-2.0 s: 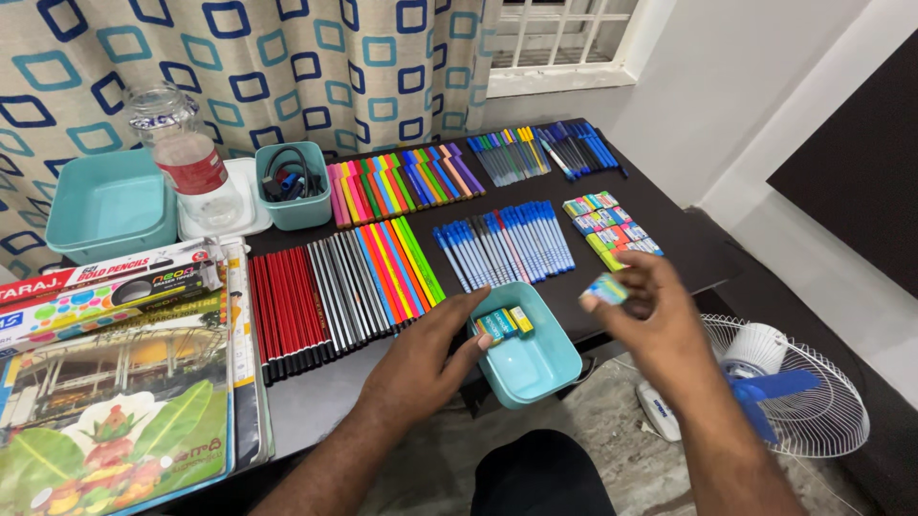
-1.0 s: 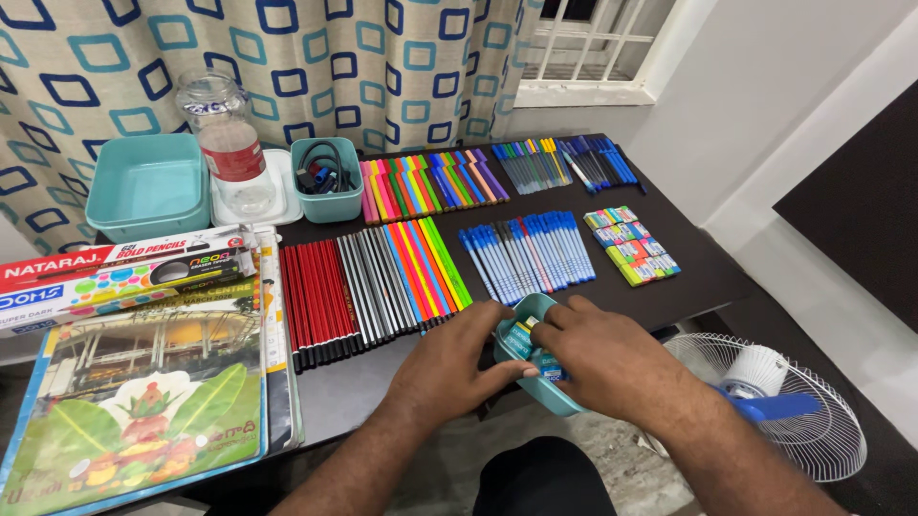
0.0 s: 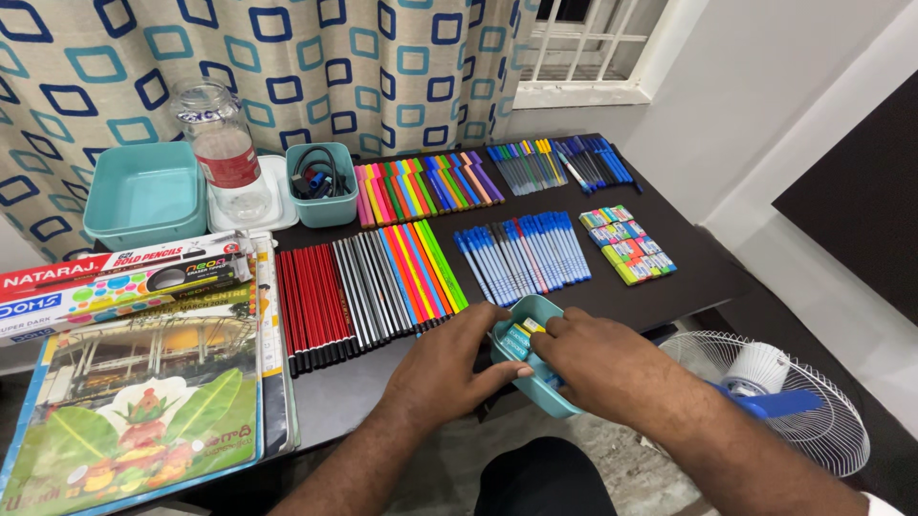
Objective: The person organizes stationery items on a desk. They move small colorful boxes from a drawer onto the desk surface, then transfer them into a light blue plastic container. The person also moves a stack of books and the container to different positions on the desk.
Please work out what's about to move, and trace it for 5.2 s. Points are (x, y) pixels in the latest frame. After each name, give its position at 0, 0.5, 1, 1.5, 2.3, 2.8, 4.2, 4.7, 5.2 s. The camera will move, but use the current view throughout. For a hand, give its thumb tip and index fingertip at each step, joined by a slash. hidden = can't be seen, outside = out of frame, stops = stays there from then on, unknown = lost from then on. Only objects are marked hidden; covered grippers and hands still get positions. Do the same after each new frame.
left hand: (530, 372)/(502, 320) (533, 370)/(502, 319) (533, 372)/(502, 321) (529, 364)/(508, 308) (522, 356)/(512, 302) stops
right hand: (556, 388)/(537, 350) (589, 369)/(578, 361) (571, 387)/(548, 382) (558, 394)/(531, 374) (557, 394)/(546, 381) (557, 396)/(540, 384) (542, 379)/(534, 365) (534, 374)/(523, 355) (537, 372)/(525, 361)

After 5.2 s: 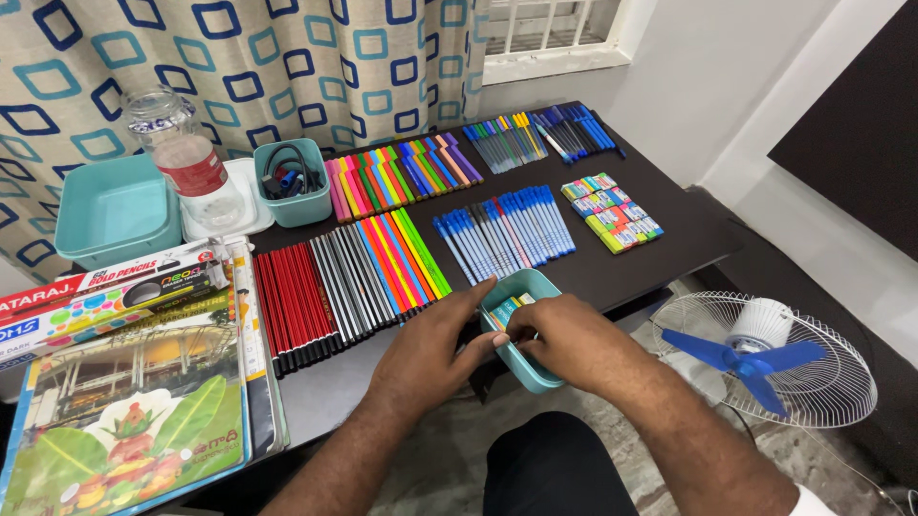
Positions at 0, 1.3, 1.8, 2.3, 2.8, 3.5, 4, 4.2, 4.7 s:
bunch of blue and yellow erasers: (525, 340) (540, 364) (530, 354) (521, 344) (524, 340) stops
right hand: (523, 348)/(511, 338) (551, 363)/(543, 356) (544, 367)/(524, 336) (538, 353)/(527, 329) (538, 344)/(527, 324) (555, 338)/(550, 314) (556, 349)/(561, 329) (548, 352)/(555, 336) (550, 348)/(545, 330)

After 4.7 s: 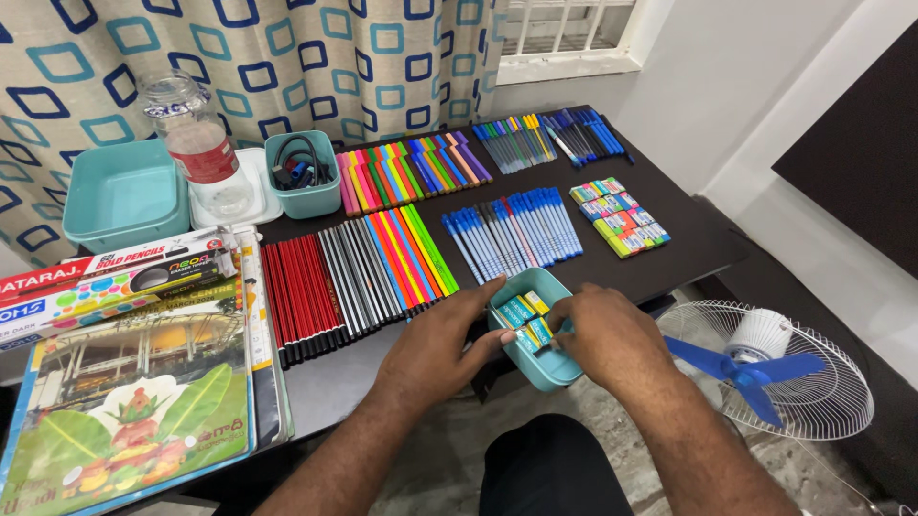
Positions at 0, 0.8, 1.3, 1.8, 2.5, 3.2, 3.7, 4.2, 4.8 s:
bunch of green and orange erasers: (622, 248) (622, 248) (622, 248) (622, 248) (625, 250) (609, 289) (570, 315) (546, 329) (558, 327)
right hand: (558, 350)/(553, 332) (551, 355)/(557, 317) (554, 316)/(564, 290) (614, 268)/(639, 245) (613, 262)/(637, 253) (603, 298)/(618, 286) (566, 337)/(579, 300) (571, 326)/(561, 310) (575, 322)/(553, 305)

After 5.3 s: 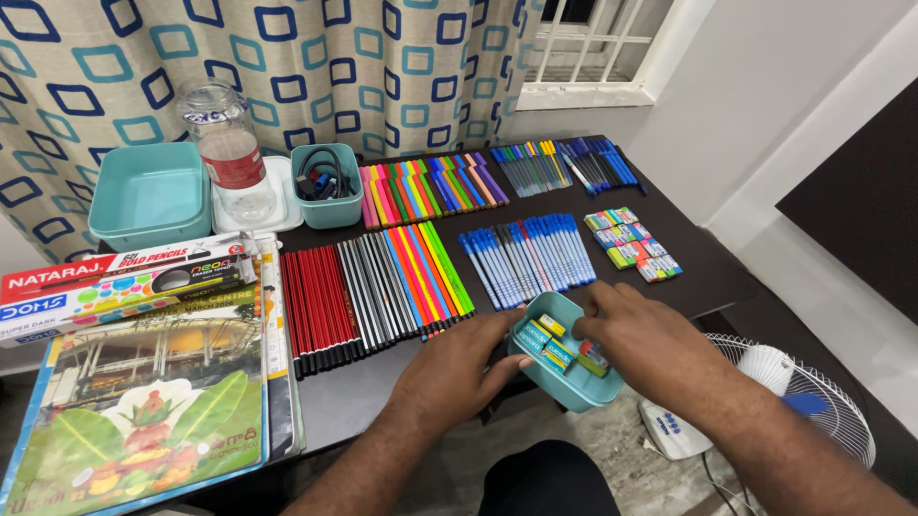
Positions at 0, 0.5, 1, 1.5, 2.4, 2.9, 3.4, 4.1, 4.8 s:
right hand: (603, 360)/(574, 336) (607, 364)/(584, 336) (601, 365)/(585, 341) (575, 342)/(572, 322) (589, 352)/(579, 324) (574, 346)/(583, 324) (585, 356)/(591, 338) (591, 377)/(604, 372) (594, 356)/(594, 347)

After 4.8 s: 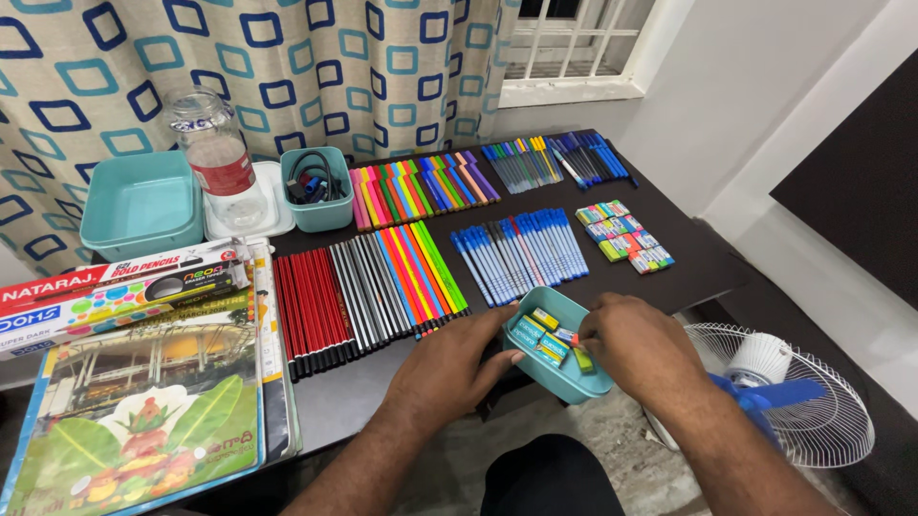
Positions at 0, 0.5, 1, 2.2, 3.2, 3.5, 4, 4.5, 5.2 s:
bunch of green and orange erasers: (577, 350) (573, 343) (573, 349) (562, 329) (565, 331) (564, 333) (545, 324) stops
left hand: (522, 360)/(512, 307) (522, 359)/(513, 307) (518, 359)/(510, 306) (517, 360)/(510, 308) (521, 362)/(513, 306) (520, 363)/(512, 307) (527, 381)/(513, 302) (522, 371)/(503, 287) (526, 376)/(504, 292)
right hand: (586, 347)/(585, 339) (579, 370)/(601, 355) (587, 366)/(608, 355) (566, 342)/(586, 335) (589, 349)/(594, 339) (582, 349)/(585, 334) (596, 298)/(598, 276) (628, 266)/(645, 259) (631, 272)/(650, 262)

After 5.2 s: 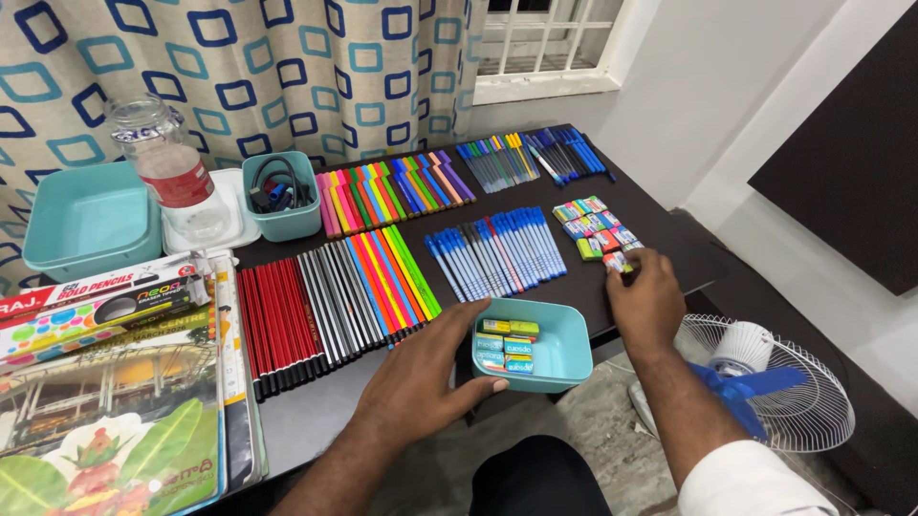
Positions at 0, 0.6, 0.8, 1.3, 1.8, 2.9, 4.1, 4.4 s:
light blue plastic container: (531, 345) (533, 347) (534, 348) (520, 347) stops
bunch of green and orange erasers: (524, 331) (519, 332) (517, 333) (500, 334) stops
bunch of white and red erasers: (617, 262) (597, 291) (591, 296) (547, 321) (525, 332) (526, 343) (541, 353) (538, 350)
left hand: (505, 386)/(479, 299) (507, 398)/(479, 300) (507, 404)/(481, 301) (510, 409)/(469, 316) (504, 408)/(467, 313) (507, 412)/(467, 312) stops
right hand: (611, 269)/(630, 258) (590, 299)/(608, 280) (588, 305)/(603, 291) (541, 338)/(556, 305) (529, 353)/(548, 329) (530, 336)/(536, 330) (562, 339)/(548, 336) (552, 332)/(532, 330)

